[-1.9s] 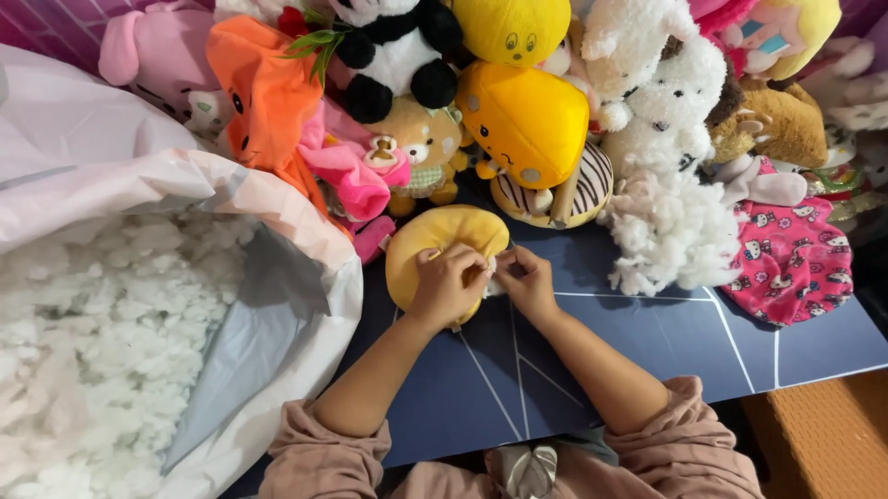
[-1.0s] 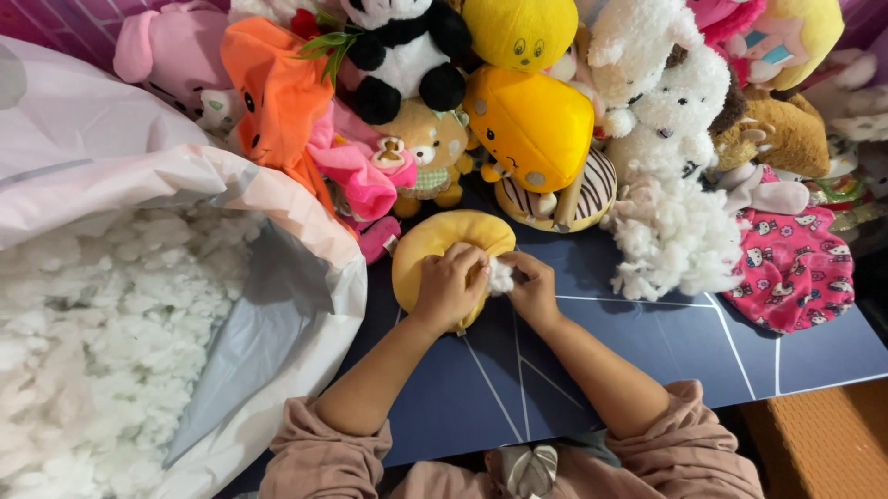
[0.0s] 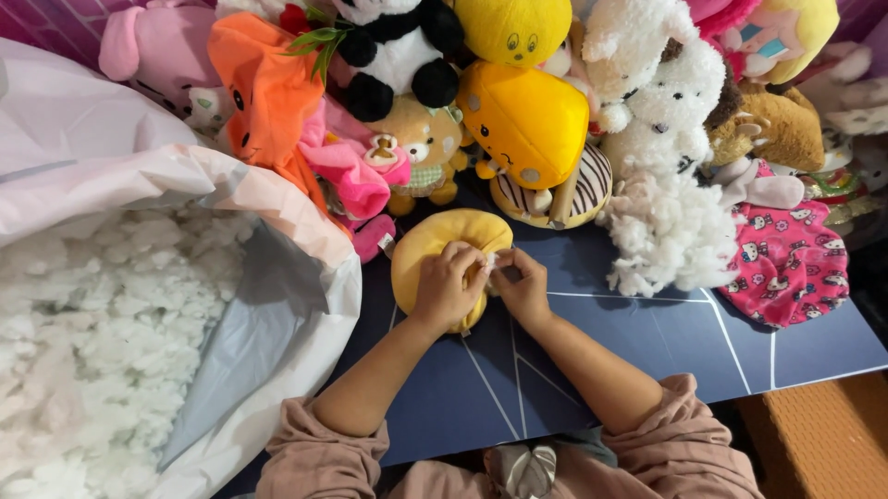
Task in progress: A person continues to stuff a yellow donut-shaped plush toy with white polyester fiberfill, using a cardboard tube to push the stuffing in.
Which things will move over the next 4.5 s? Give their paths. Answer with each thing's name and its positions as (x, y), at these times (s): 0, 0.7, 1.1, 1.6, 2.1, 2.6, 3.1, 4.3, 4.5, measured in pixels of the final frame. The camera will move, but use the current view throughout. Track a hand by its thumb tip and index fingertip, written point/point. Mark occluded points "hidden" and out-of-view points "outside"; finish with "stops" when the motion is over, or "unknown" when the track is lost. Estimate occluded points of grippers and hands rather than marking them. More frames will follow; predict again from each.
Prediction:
small white fiberfill tuft: (491, 266) (489, 283) (489, 274) (486, 286) (491, 262) (472, 260) hidden hidden hidden
left hand: (486, 271)/(481, 267) (476, 269)/(467, 271) (482, 275)/(474, 273) (476, 271)/(468, 271) (477, 269)/(471, 268) (469, 257)/(462, 255) (477, 268)/(472, 269) stops
right hand: (490, 269)/(494, 266) (484, 289)/(472, 270) (490, 276)/(491, 264) (472, 298)/(466, 283) (491, 267)/(504, 252) (465, 293)/(467, 262) (478, 273)/(480, 287) (458, 306)/(473, 284) (459, 312)/(481, 298)

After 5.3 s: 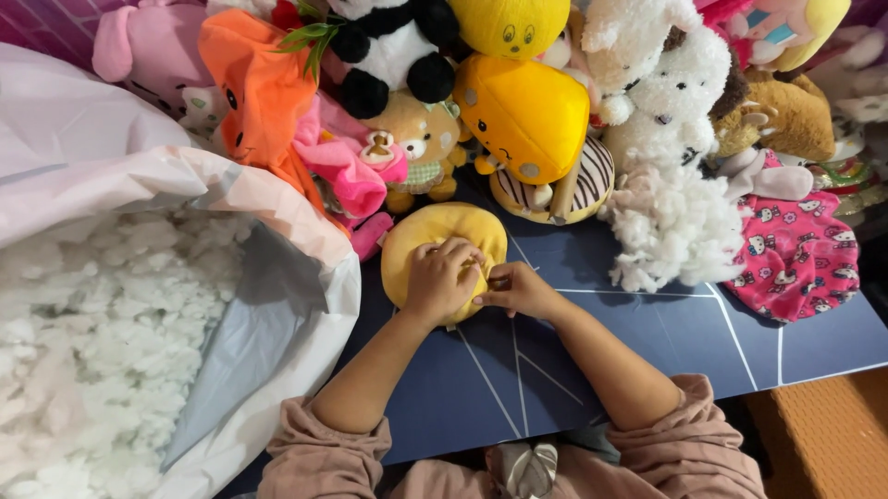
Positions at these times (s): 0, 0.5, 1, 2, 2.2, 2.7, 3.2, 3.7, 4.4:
large white fiberfill clump: hidden hidden (643, 227) (536, 264) (534, 261) (560, 268) (501, 298) stops
left hand: (476, 269)/(478, 263) (476, 271)/(481, 263) (494, 277)/(468, 269) (479, 269)/(471, 266) stops
right hand: (477, 300)/(483, 293) (514, 252)/(519, 255) (594, 223)/(592, 189) (535, 236)/(531, 233) (539, 253)/(525, 226) (526, 280)/(516, 258) (492, 288)/(483, 270) (483, 285)/(483, 267) (487, 276)/(497, 250)

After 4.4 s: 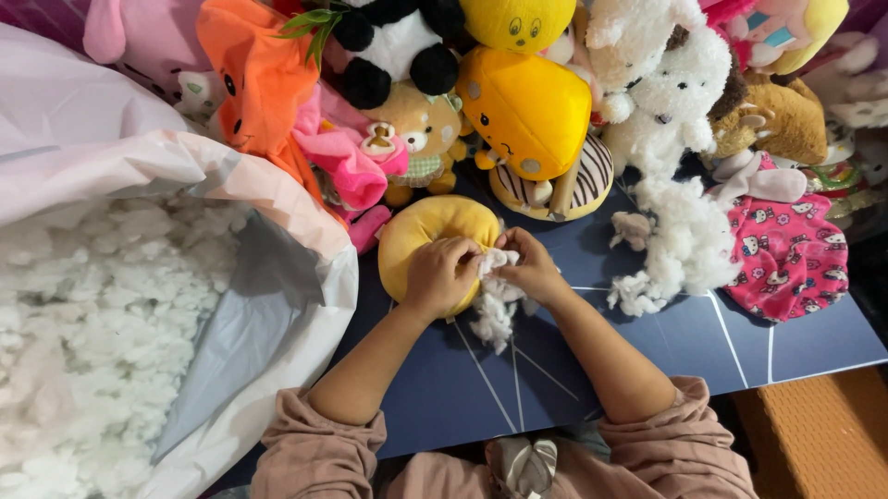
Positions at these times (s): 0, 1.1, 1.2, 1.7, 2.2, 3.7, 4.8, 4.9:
large white fiberfill clump: (497, 292) (492, 291) (491, 291) (492, 297) (492, 299) (491, 305) stops
left hand: (479, 260)/(476, 258) (475, 257)/(471, 253) (476, 259)/(472, 255) (481, 265)/(478, 265) (480, 266)/(477, 265) (478, 273)/(476, 265) (471, 279)/(475, 263) (471, 279)/(478, 263)

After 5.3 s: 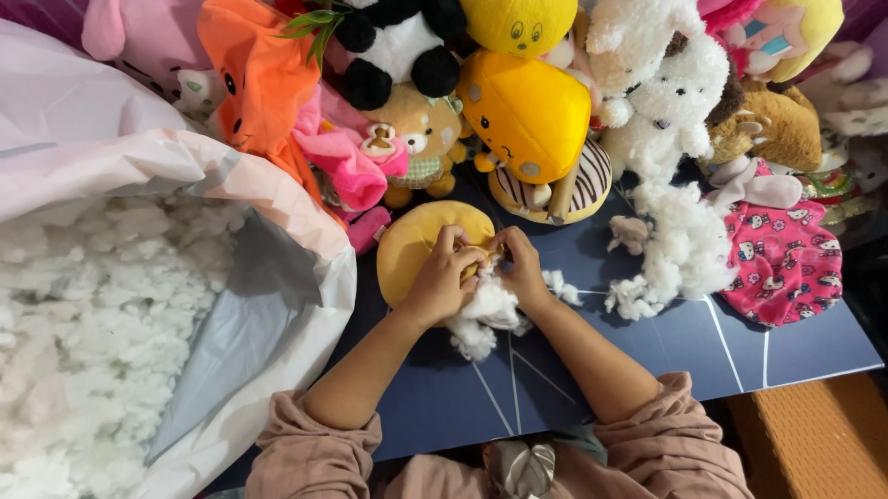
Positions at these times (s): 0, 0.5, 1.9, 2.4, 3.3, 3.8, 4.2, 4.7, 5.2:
large white fiberfill clump: (486, 309) (485, 306) (487, 303) (488, 302) (490, 309) (489, 313) (489, 313) (492, 300) (481, 275)
left hand: (472, 281)/(478, 268) (467, 274)/(464, 267) (472, 273)/(471, 262) (467, 258)/(468, 255) (486, 283)/(483, 279) (482, 274)/(476, 270) (483, 275)/(475, 271) (484, 270)/(477, 268) (465, 243)/(457, 244)
right hand: (486, 260)/(491, 247) (506, 272)/(484, 247) (494, 257)/(499, 246) (487, 263)/(488, 254) (509, 237)/(505, 224) (486, 278)/(487, 226) (489, 272)/(487, 217) (495, 249)/(519, 228) (485, 254)/(491, 235)

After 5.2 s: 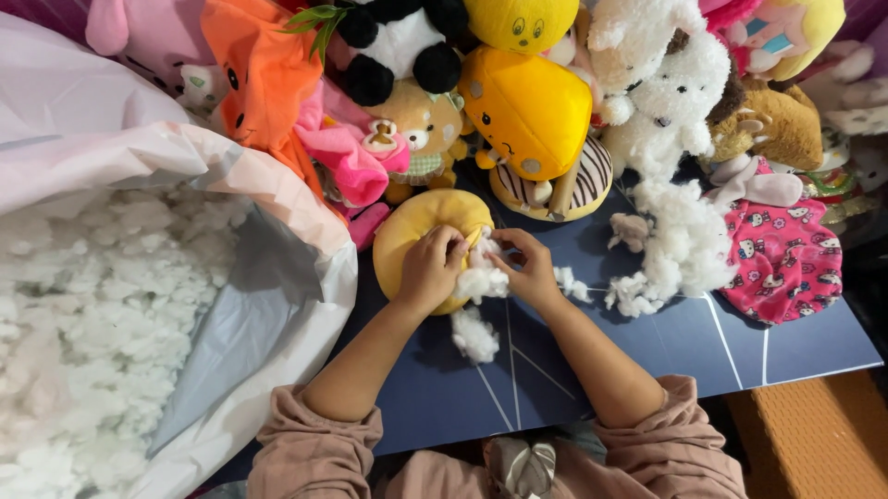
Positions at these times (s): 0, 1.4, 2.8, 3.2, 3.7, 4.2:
left hand: (467, 242)/(459, 244) (481, 259)/(474, 260) (470, 251)/(465, 249) (480, 270)/(473, 271) (488, 284)/(480, 281) (466, 273)/(456, 241)
right hand: (487, 254)/(493, 235) (493, 250)/(510, 238) (488, 270)/(490, 254) (476, 276)/(492, 219) (483, 253)/(507, 227) (479, 279)/(482, 252)

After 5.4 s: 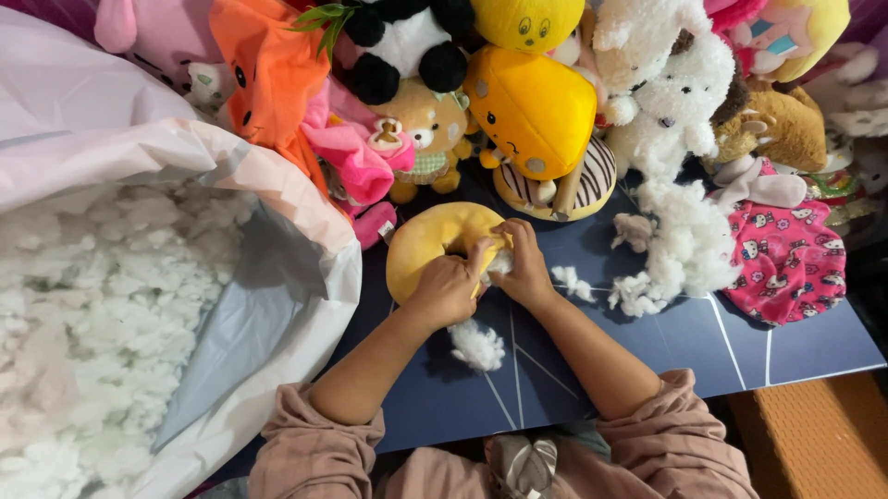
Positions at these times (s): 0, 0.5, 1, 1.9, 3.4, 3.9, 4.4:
yellow donut plush toy: (448, 261) (442, 255) (442, 255) (433, 255) (444, 263) (431, 262) (425, 263)
left hand: (473, 299)/(489, 245) (468, 290)/(468, 226) (462, 289)/(470, 226) (500, 293)/(470, 237) (491, 281)/(487, 280) (482, 277)/(468, 264) (461, 274)/(456, 268)
right hand: (490, 271)/(495, 229) (506, 257)/(489, 252) (499, 263)/(496, 241) (485, 263)/(486, 254) (480, 272)/(492, 218) (482, 269)/(484, 251) (478, 269)/(476, 251)

